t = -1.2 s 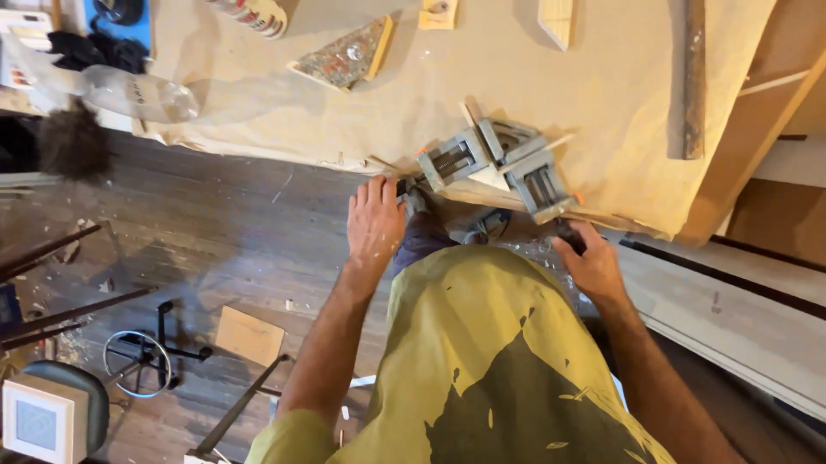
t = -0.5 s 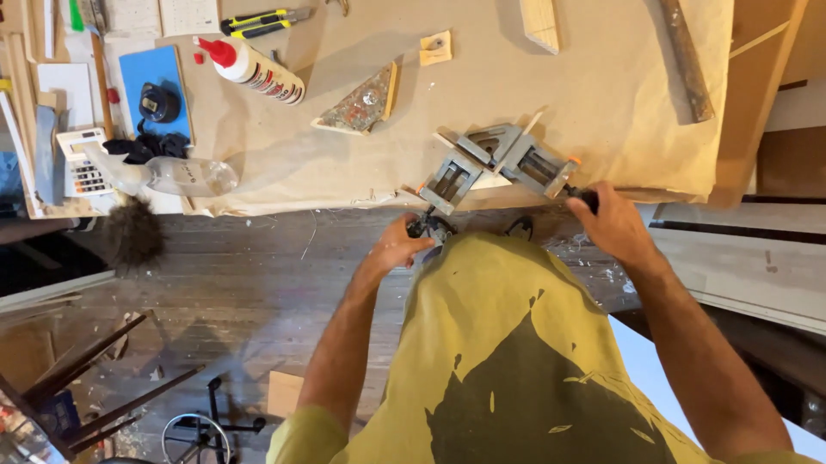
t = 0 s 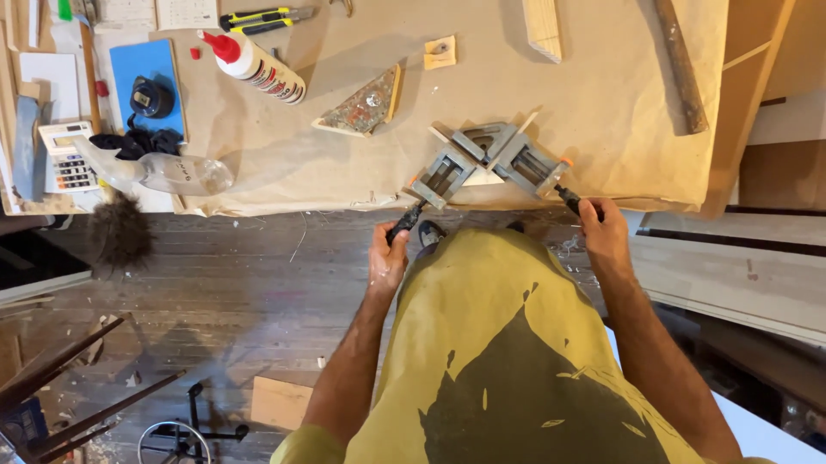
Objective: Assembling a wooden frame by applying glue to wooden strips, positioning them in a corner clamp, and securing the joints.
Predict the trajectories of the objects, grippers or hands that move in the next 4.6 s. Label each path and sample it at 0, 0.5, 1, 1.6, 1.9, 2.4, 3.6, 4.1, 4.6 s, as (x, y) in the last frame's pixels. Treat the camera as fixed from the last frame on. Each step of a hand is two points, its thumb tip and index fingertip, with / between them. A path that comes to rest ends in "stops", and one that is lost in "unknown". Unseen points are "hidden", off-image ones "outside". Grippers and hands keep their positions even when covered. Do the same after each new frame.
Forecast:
L-shaped joined wooden strips: (490, 165) (488, 165) (485, 164) (482, 166) (482, 166) (480, 163) (477, 120) (482, 150) (485, 151)
left hand: (404, 233)/(404, 232) (384, 221)/(404, 234) (387, 222)/(406, 241) (467, 184)/(423, 152) (463, 180)/(429, 148) (426, 122)/(409, 119) (462, 160)/(464, 147) (460, 182)/(464, 167) (461, 189)/(462, 177)
right hand: (582, 201)/(581, 207) (581, 205)/(582, 210) (579, 205)/(592, 199) (496, 173)/(528, 128) (500, 172)/(521, 130) (514, 110)/(536, 100) (495, 133)/(502, 119) (483, 159)/(485, 149) (556, 117)/(551, 135)

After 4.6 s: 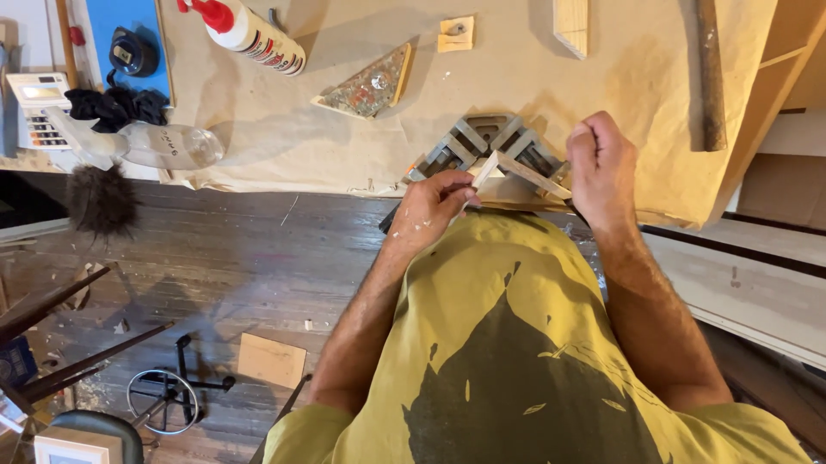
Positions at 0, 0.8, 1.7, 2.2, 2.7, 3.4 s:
L-shaped joined wooden strips: (498, 157) (583, 142) (604, 107) hidden hidden (596, 92)
left hand: (469, 195)/(471, 182) (458, 167)/(453, 149) (455, 156)/(453, 150) (427, 179)/(423, 171) (390, 221)/(386, 208) (443, 167)/(441, 145)
right hand: (578, 130)/(570, 147) (582, 154)/(586, 141) (636, 53)/(638, 83) outside outside (557, 135)/(562, 121)

